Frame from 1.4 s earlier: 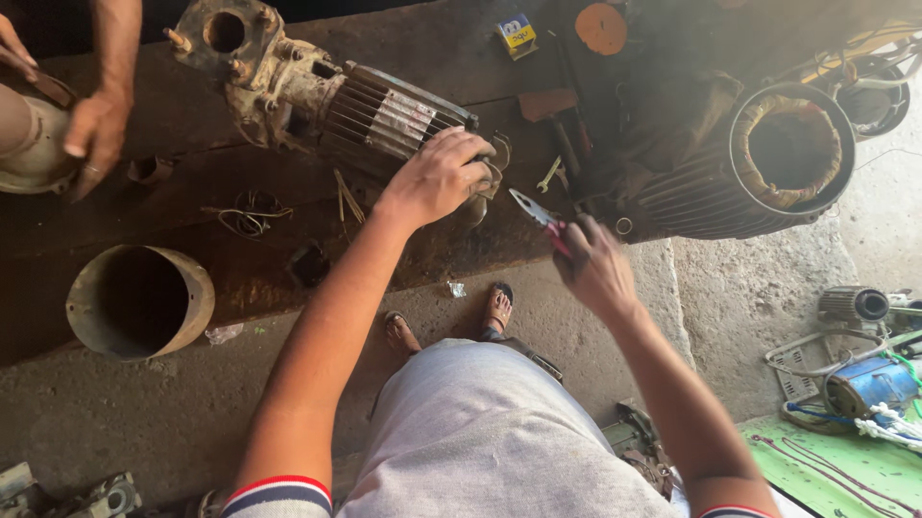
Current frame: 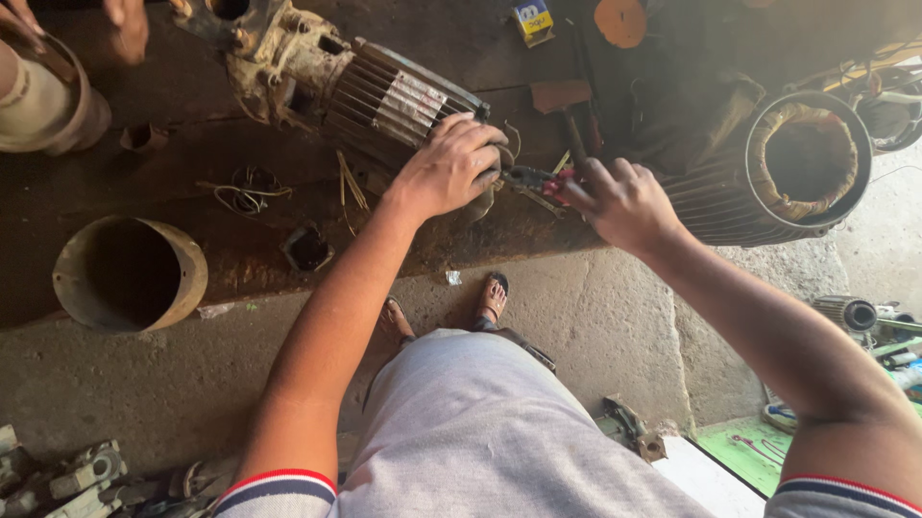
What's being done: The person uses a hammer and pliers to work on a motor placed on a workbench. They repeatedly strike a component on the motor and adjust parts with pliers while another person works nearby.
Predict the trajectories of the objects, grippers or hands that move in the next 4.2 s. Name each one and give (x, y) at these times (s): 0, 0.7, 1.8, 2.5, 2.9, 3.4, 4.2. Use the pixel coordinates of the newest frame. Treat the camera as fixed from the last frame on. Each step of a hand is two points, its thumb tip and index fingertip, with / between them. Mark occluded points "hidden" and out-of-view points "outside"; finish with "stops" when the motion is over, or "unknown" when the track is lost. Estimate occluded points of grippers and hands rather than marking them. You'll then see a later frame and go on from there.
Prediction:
red-handled pliers: (545, 183) (561, 208) (554, 196) (568, 256) (588, 263) (544, 239) (507, 230)
dirty motor cooling fan: (490, 176) (494, 169) (496, 166) (492, 164) (499, 162) (494, 165) (503, 163)
left hand: (493, 178)/(493, 165) (491, 169)/(498, 146) (494, 184)/(509, 127) (509, 179)/(505, 170) (511, 176)/(504, 166) (490, 201)/(516, 156) (471, 215)/(518, 145)
right hand: (572, 192)/(560, 179) (582, 229)/(582, 204) (584, 208)/(548, 181) (568, 278)/(573, 240) (591, 294)/(593, 266) (551, 262)/(543, 249) (502, 257)/(506, 248)

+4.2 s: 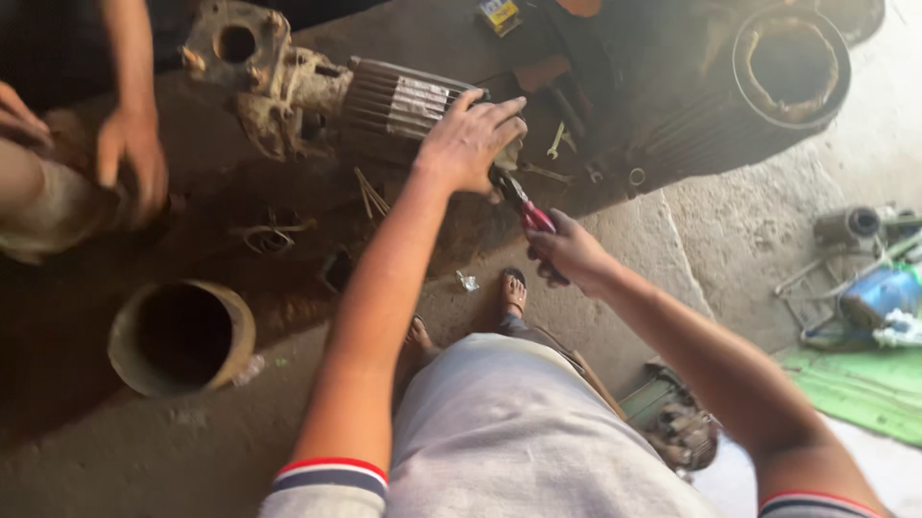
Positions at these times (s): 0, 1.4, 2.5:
red-handled pliers: (527, 210) (582, 275) (565, 233)
left hand: (489, 205)/(518, 127) (524, 222)/(529, 207) (529, 233)/(520, 211)
right hand: (531, 236)/(531, 227) (588, 300)/(595, 293) (575, 263)/(566, 216)

